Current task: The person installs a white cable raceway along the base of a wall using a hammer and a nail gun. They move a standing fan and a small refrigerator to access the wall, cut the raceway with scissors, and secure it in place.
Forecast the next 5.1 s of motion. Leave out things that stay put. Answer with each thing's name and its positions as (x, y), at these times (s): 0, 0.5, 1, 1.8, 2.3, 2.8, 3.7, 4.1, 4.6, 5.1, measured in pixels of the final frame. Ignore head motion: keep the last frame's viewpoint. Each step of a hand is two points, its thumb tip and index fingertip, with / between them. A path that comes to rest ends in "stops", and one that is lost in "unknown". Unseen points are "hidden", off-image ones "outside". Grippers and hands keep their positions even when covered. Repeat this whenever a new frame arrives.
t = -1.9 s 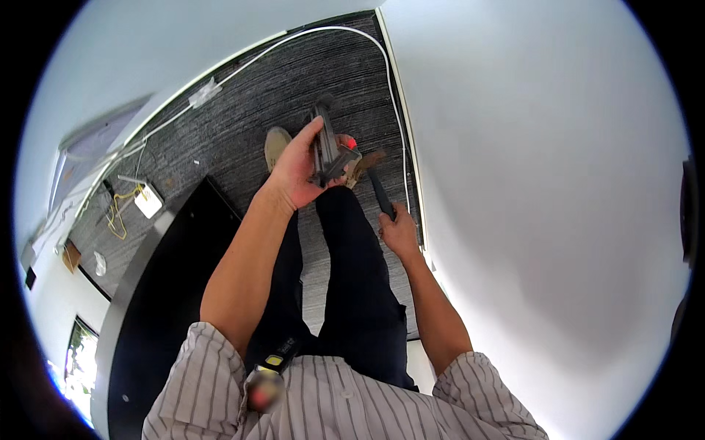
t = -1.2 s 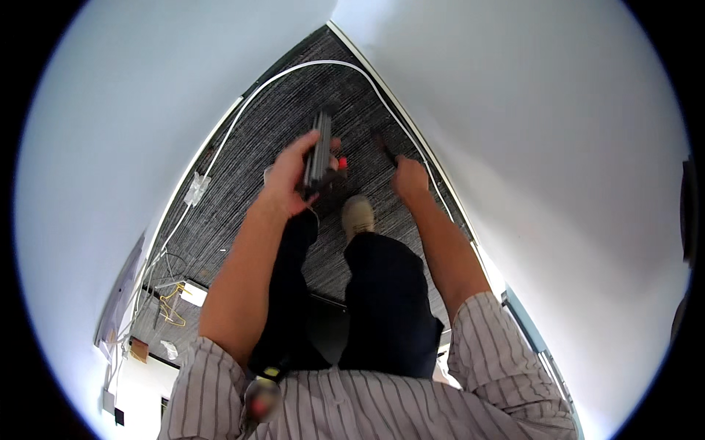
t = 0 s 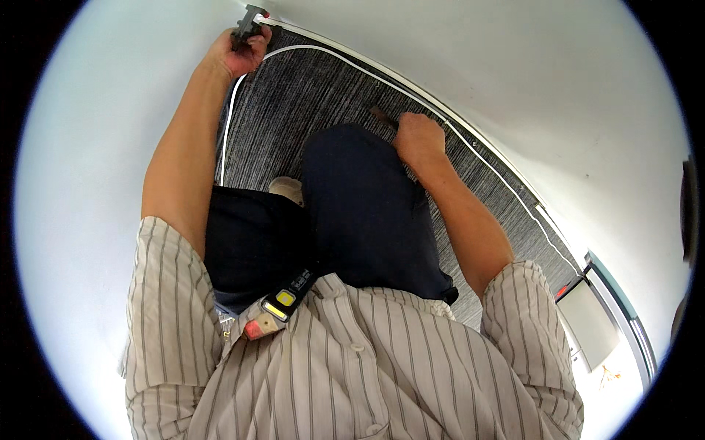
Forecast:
gray manual nail gun: (248, 27) (251, 21) (251, 23) hidden hidden hidden hidden (269, 21) (264, 13) (248, 25)
claw hammer with dark handle: (390, 122) (394, 122) (394, 124) (325, 103) (269, 121) (277, 101) (276, 134) (275, 119) (286, 119) (366, 113)
left hand: (250, 28)/(265, 26) (254, 22)/(266, 22) (251, 19)/(263, 19) (265, 6)/(268, 7) (266, 4)/(269, 3) (264, 7)/(269, 6) (263, 8)/(268, 7) (259, 9)/(269, 5) (263, 13)/(273, 11) (245, 26)/(254, 25)
right hand: (403, 135)/(408, 133) (409, 132)/(410, 132) (410, 140)/(411, 129) (350, 112)/(359, 102) (288, 133)/(296, 127) (282, 130)/(300, 120) (293, 146)/(305, 137) (290, 120)/(307, 111) (306, 127)/(312, 117) (386, 127)/(401, 129)

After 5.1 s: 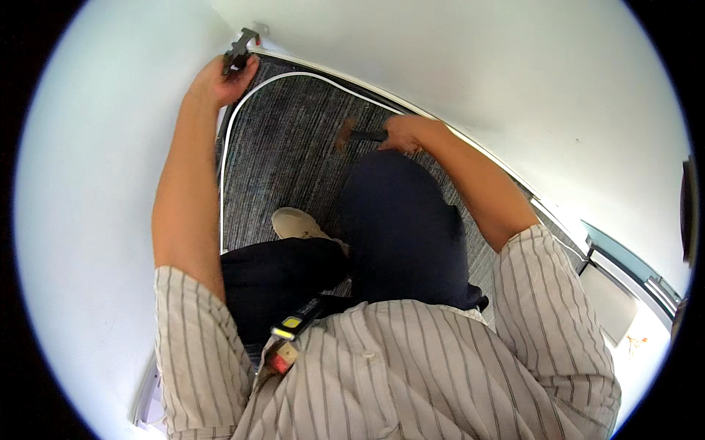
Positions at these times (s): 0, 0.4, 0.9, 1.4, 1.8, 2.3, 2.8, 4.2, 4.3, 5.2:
gray manual nail gun: (239, 53) (261, 89) (341, 103) (388, 144) (388, 172) (412, 186) (394, 179) (396, 122) (395, 119) (381, 100)
claw hammer with dark handle: (366, 136) (434, 199) (438, 197) (435, 183) (425, 196) (442, 200) (430, 206) (422, 204) (422, 204) (433, 213)
left hand: (235, 54)/(245, 52) (254, 76)/(275, 83) (330, 98)/(352, 101) (386, 135)/(401, 138) (377, 189)/(374, 166) (387, 207)/(393, 185) (395, 176)/(389, 188) (395, 120)/(410, 117) (393, 118)/(408, 114) (389, 101)/(390, 112)
right hand: (388, 148)/(403, 148) (443, 221)/(448, 210) (444, 215)/(447, 212) (440, 213)/(439, 212) (423, 220)/(427, 219) (433, 177)/(405, 184) (424, 216)/(433, 214) (414, 226)/(421, 224) (414, 226)/(420, 224) (496, 166)/(489, 161)

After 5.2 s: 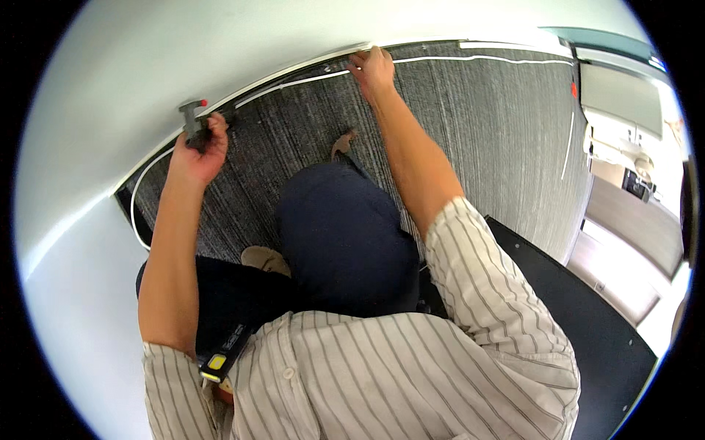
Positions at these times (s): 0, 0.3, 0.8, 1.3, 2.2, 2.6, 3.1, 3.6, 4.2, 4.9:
gray manual nail gun: (197, 124) (191, 128) (200, 125) (214, 108) (222, 102) (233, 94) (234, 97) (231, 97) (231, 101) (225, 101)
claw hammer with dark handle: (348, 161) (348, 161) (348, 161) (348, 161) (316, 189) (295, 157) (301, 178) (291, 153) (369, 148) (361, 143)
left hand: (199, 121)/(220, 118) (195, 127)/(210, 120) (206, 120)/(230, 119) (216, 106)/(223, 103) (211, 95)/(232, 90) (218, 93)/(231, 83) (220, 99)/(236, 94) (218, 101)/(236, 95) (223, 95)/(236, 100) (219, 92)/(235, 99)
right hand: (376, 47)/(367, 47) (347, 47)/(351, 46) (349, 50)/(350, 49) (341, 84)/(352, 81) (343, 192)/(341, 182) (317, 161)/(319, 150) (320, 174)/(316, 163) (315, 157)/(318, 146) (383, 160)/(387, 159) (379, 156)/(385, 154)

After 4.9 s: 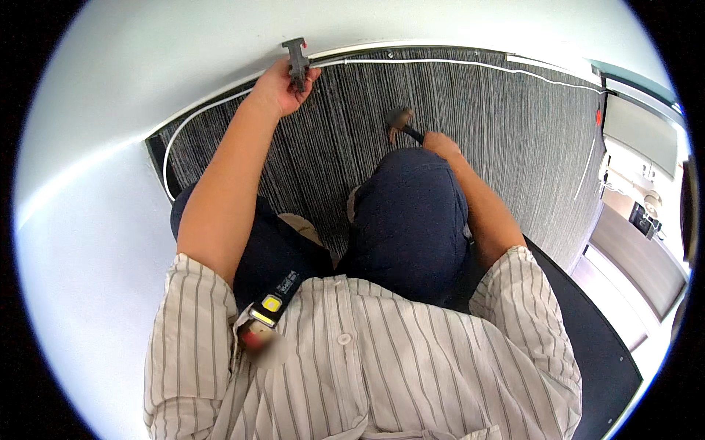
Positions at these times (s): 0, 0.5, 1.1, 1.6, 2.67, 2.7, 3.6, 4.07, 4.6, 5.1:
gray manual nail gun: (297, 64) (305, 61) (303, 69) (310, 64) (407, 127) (406, 126) (433, 109) (433, 71) (487, 64) (480, 56)
claw hammer with dark handle: (411, 132) (349, 124) (343, 165) (388, 140) (493, 148) (493, 147) (487, 139) (479, 140) (474, 138) (473, 136)
left hand: (293, 54)/(307, 65) (298, 51)/(311, 62) (291, 60)/(303, 69) (311, 53)/(320, 65) (437, 102)/(421, 114) (435, 103)/(419, 113) (435, 87)/(444, 103) (437, 61)/(447, 73) (494, 62)/(496, 80) (493, 61)/(483, 69)
right hand: (424, 147)/(428, 147) (370, 129)/(375, 124) (370, 154)/(370, 149) (424, 158)/(423, 153) (492, 167)/(498, 167) (493, 164)/(499, 164) (480, 146)/(485, 152) (471, 149)/(478, 153) stops

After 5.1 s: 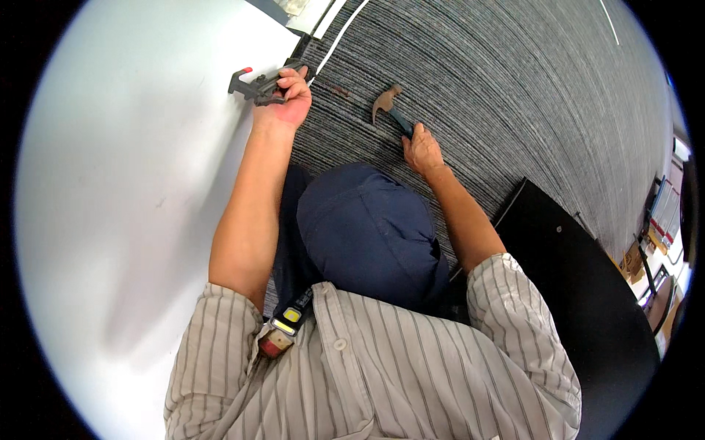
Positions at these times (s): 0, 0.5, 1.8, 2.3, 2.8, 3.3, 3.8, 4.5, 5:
gray manual nail gun: (266, 85) (269, 82) (274, 72) (275, 69) (271, 78) (273, 80) (270, 81) (267, 90) (250, 81)
claw hammer with dark handle: (399, 119) (400, 119) (422, 153) (435, 153) (400, 162) (364, 146) (424, 150) (431, 101) (416, 100)
left hand: (278, 73)/(304, 70) (278, 69)/(307, 66) (277, 67)/(283, 71) (275, 62)/(284, 68) (275, 70)/(280, 79) (278, 69)/(287, 75) (273, 72)/(283, 75) (274, 79)/(284, 81) (262, 71)/(267, 75)
right hand: (405, 139)/(417, 134) (407, 139)/(419, 134) (429, 147)/(418, 145) (441, 149)/(426, 146) (401, 148)/(388, 151) (362, 143)/(352, 145) (417, 145)/(398, 140) (434, 133)/(448, 130) (413, 127)/(428, 129)

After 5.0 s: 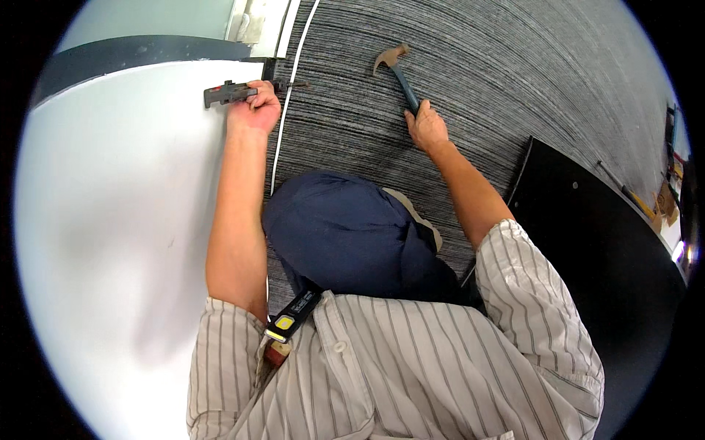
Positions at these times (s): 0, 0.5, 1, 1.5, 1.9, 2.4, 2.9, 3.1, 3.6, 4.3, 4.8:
gray manual nail gun: (235, 93) (234, 96) (240, 96) (268, 119) (275, 120) (273, 113) (259, 105) (233, 96) (251, 111) (259, 79) (258, 73)
claw hammer with dark handle: (404, 86) (404, 87) (404, 87) (408, 89) (408, 87) (408, 87) (407, 87) (407, 88) (411, 89) (417, 82) (364, 155)
left hand: (245, 82)/(250, 85) (243, 82)/(250, 84) (247, 85)/(268, 82) (271, 104)/(288, 105) (264, 109)/(285, 109) (263, 102)/(281, 98) (253, 96)/(264, 94) (242, 87)/(260, 80) (248, 98)/(263, 93) (264, 77)/(266, 83) (269, 73)/(269, 77)
right hand: (407, 113)/(423, 112) (406, 115)/(422, 115) (406, 115)/(422, 115) (408, 115)/(424, 114) (408, 114)/(424, 113) (409, 115)/(426, 115) (408, 115)/(426, 115) (407, 115)/(425, 115) (408, 112)/(426, 113) (416, 98)/(426, 105) (366, 155)/(347, 154)

